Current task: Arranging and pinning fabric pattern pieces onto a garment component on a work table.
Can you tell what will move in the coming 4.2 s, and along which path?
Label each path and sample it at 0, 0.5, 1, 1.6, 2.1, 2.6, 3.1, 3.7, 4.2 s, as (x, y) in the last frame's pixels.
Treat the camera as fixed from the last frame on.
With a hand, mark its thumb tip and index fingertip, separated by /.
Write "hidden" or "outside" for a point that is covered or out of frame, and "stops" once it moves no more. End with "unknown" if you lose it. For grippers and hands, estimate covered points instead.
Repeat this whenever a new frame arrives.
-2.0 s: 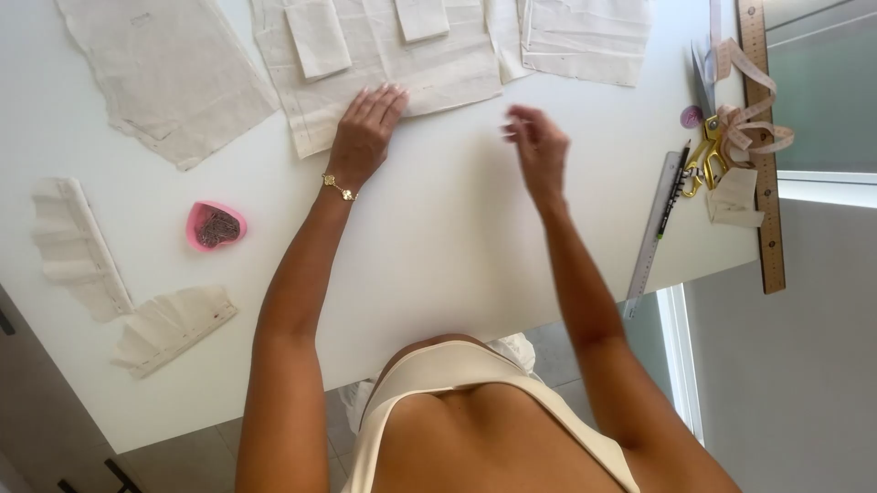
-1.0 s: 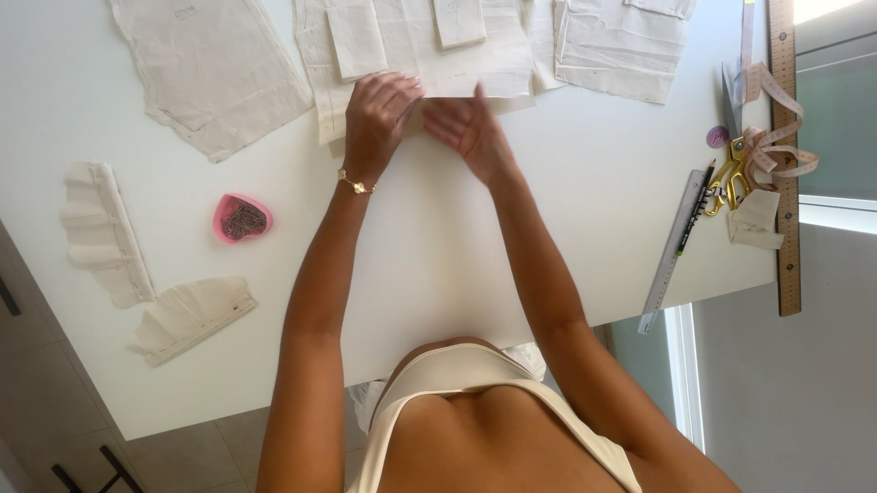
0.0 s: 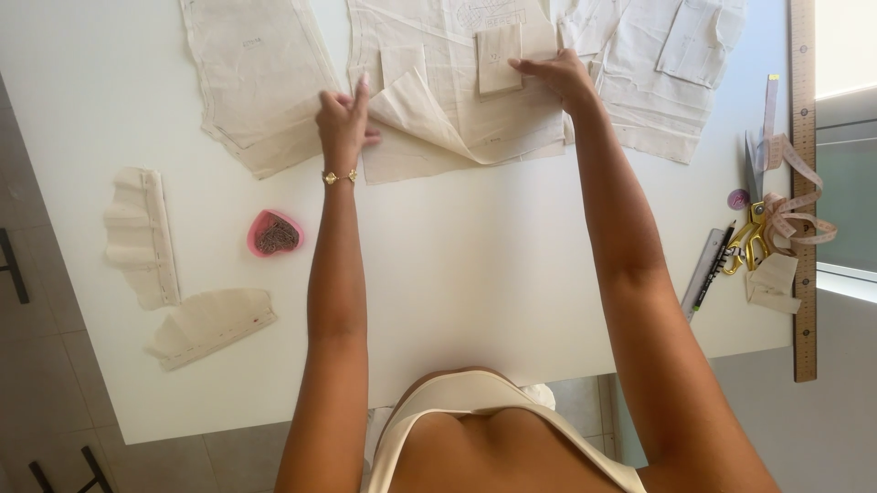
large cream fabric bodice panel: (459, 82) (465, 78) (486, 157) (450, 283) (431, 279) (393, 296) stops
small folded fabric pocket piece: (401, 64) (405, 59) (414, 89) (435, 227) (433, 233) (433, 233) (392, 237) (335, 262) (335, 262)
small folded fabric pocket piece: (499, 59) (504, 58) (544, 144) (405, 333) stops
pink heart-shaped pin dish: (274, 234) (274, 234) (274, 234) (274, 234) (274, 234) (274, 234) (274, 212) (316, 207) (316, 207)
left hand: (365, 74)/(351, 103) (371, 53)/(388, 77) (400, 111)/(418, 84) (393, 262)/(404, 247) (341, 287)/(332, 263) (272, 269)/(271, 262) (293, 226)/(245, 189) (329, 220)/(287, 179) (298, 255)/(280, 237)
right hand: (508, 62)/(544, 72) (510, 70)/(525, 66) (554, 180)/(558, 167) (493, 347)/(479, 331) (409, 336)/(402, 304) (393, 335)/(384, 311) (360, 230)/(344, 216) (324, 212)/(320, 203) (328, 199)/(332, 201)

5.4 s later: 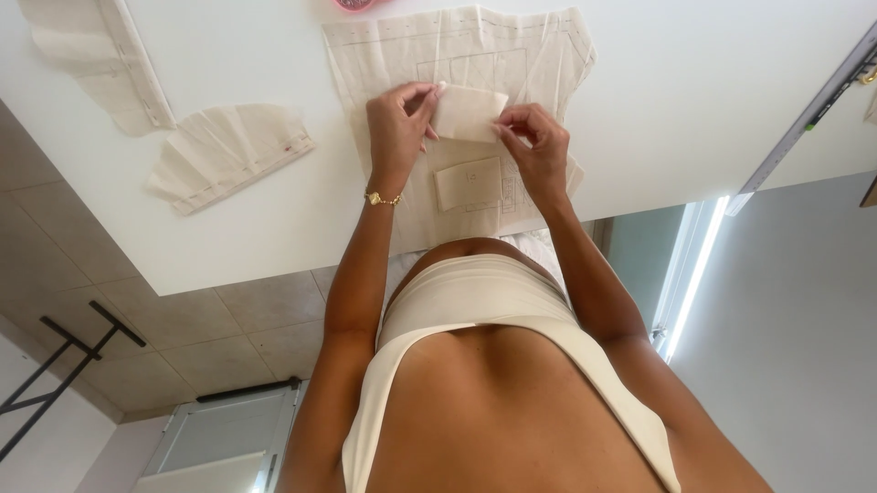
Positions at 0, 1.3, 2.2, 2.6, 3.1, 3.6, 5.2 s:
small folded fabric pocket piece: (467, 114) (459, 83) (438, 92) (437, 94) (438, 94) (441, 88) (463, 84)
left hand: (441, 88)/(443, 95) (431, 97)/(420, 66) (380, 43)/(339, 12) (421, 72)/(407, 50) (424, 74)/(406, 69) (436, 81)/(422, 58) (453, 107)/(453, 76)
right hand: (492, 126)/(499, 126) (488, 86)/(494, 90) (442, 78)/(446, 85) (442, 78)/(445, 85) (449, 90)/(459, 96) (442, 87)/(449, 93) unknown

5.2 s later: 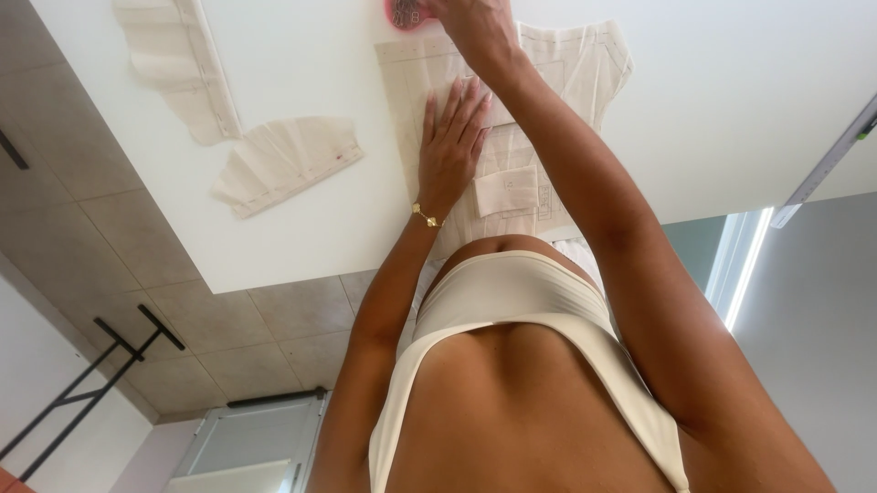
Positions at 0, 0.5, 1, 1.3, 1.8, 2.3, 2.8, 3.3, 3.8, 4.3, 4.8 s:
large cream fabric bodice panel: (500, 144) (500, 144) (500, 144) (500, 144) (521, 144) (518, 140) (527, 144) (534, 143) (530, 146) (534, 146) (541, 146)
small folded fabric pocket piece: (496, 107) (496, 107) (496, 107) (496, 107) (526, 97) (517, 100) (518, 92) (516, 92) (506, 92) (507, 95) (517, 93)
small folded fabric pocket piece: (507, 190) (507, 190) (507, 190) (507, 190) (526, 190) stops
left hand: (486, 123)/(487, 95) (459, 118)/(467, 91) (441, 119)/(457, 91) (443, 100)/(468, 77) (467, 94)/(486, 66) (454, 121)/(419, 141) (495, 111)/(454, 140) (496, 115)/(468, 116) (497, 117)/(470, 121) (493, 120)/(471, 119) (494, 122)/(476, 112)

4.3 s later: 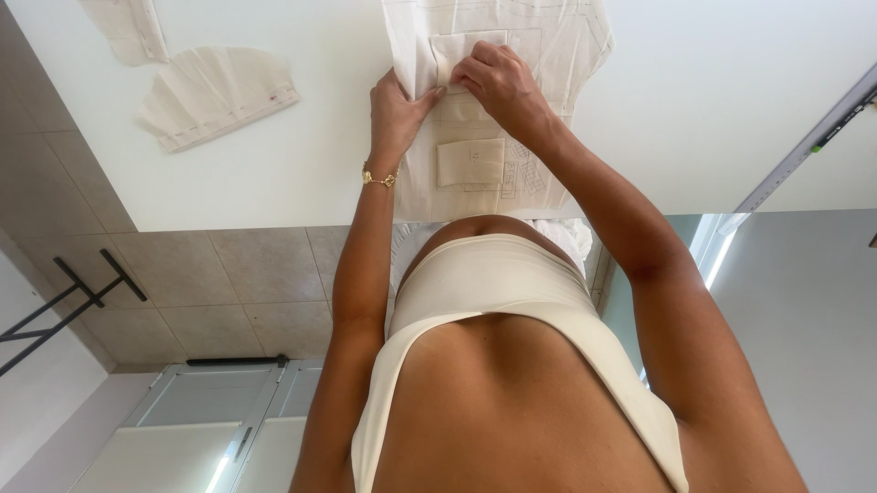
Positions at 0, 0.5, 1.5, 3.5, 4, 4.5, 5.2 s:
large cream fabric bodice panel: (477, 116) (480, 116) (475, 100) (475, 100) (475, 100) (518, 106) (538, 91)
small folded fabric pocket piece: (459, 58) (465, 54) (468, 97) (468, 97) (468, 97) (484, 113) (480, 118)
left hand: (446, 87)/(425, 82) (446, 89)/(430, 75) (411, 76)/(424, 58) (500, 121)/(513, 80) (384, 126)/(363, 93) (451, 108)/(429, 113) (473, 82)/(426, 110)
right hand: (458, 71)/(461, 78) (462, 70)/(460, 70) (510, 144)/(496, 129) unknown

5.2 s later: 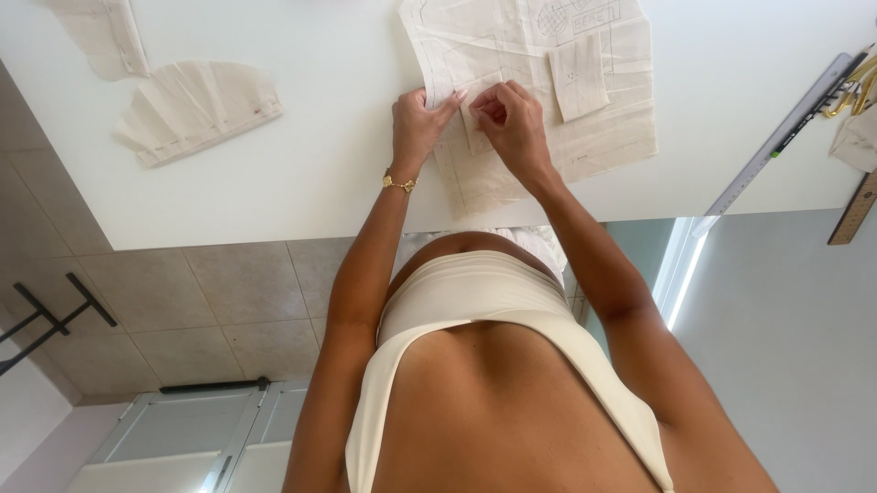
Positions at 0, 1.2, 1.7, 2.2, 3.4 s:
large cream fabric bodice panel: (537, 93) (521, 102) (520, 100) (525, 98) (541, 91)
right hand: (477, 110)/(478, 107) (501, 98)/(507, 98) (484, 94)/(480, 98) (483, 87)/(482, 94) (482, 89)/(499, 88)

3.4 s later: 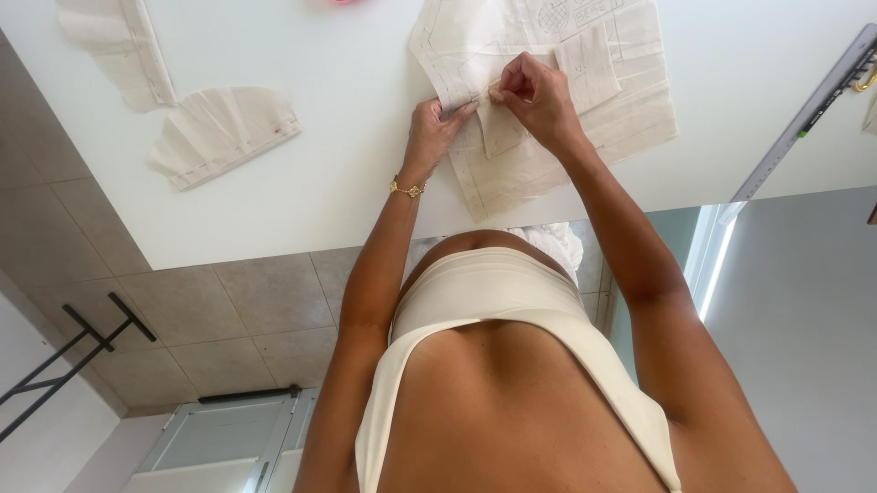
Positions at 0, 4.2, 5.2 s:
large cream fabric bodice panel: (545, 93) (408, 124) (408, 124)
small folded fabric pocket piece: (499, 126) (466, 107) (466, 107)
left hand: (480, 102)/(443, 122) (317, 277)/(310, 234) (441, 167)/(463, 148)
right hand: (489, 93)/(505, 90) (430, 23)/(429, 28) (482, 132)/(485, 139)

